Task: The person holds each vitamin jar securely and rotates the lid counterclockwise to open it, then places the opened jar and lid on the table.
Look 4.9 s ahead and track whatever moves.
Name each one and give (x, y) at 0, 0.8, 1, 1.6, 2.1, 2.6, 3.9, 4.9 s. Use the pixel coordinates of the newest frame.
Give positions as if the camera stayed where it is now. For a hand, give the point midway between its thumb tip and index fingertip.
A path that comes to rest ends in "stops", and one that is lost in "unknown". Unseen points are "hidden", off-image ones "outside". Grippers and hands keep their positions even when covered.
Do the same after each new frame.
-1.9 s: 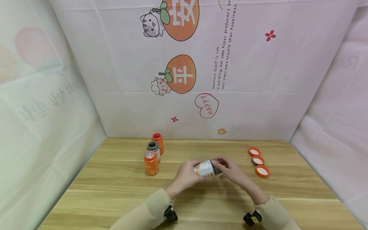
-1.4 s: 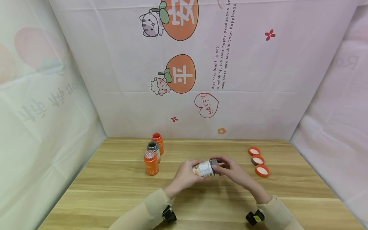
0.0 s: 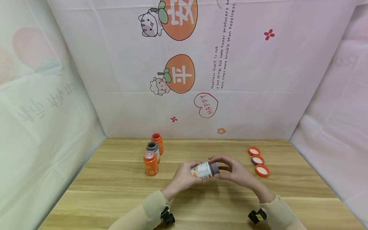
right hand: (216, 169) (216, 159) (216, 161) (217, 163) (218, 167) (219, 168) (215, 162) (216, 167)

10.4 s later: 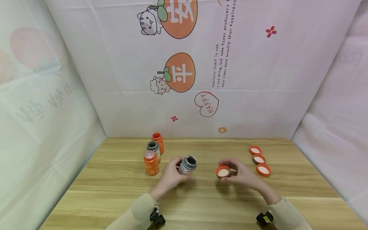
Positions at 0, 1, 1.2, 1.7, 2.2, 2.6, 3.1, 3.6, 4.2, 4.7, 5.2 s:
gray vitamin jar with white label: (187, 167) (175, 172) (173, 173) (167, 174) (162, 175) (158, 176) (153, 176) (149, 176) stops
gray and orange jar lid: (224, 172) (232, 178) (236, 179) (244, 181) (251, 183) (259, 184) (264, 184) (267, 182) (269, 182) stops
left hand: (193, 169) (181, 171) (179, 171) (173, 173) (168, 174) (163, 175) (159, 178) (155, 176) (153, 175) (152, 175) (149, 181)
right hand: (224, 171) (231, 177) (235, 179) (244, 183) (252, 185) (260, 184) (266, 184) (271, 184) (272, 183) (274, 183) (278, 191)

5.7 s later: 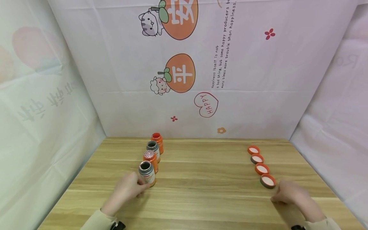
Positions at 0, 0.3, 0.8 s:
left hand: (151, 189) (157, 190) (172, 188)
right hand: (279, 199) (272, 198) (254, 190)

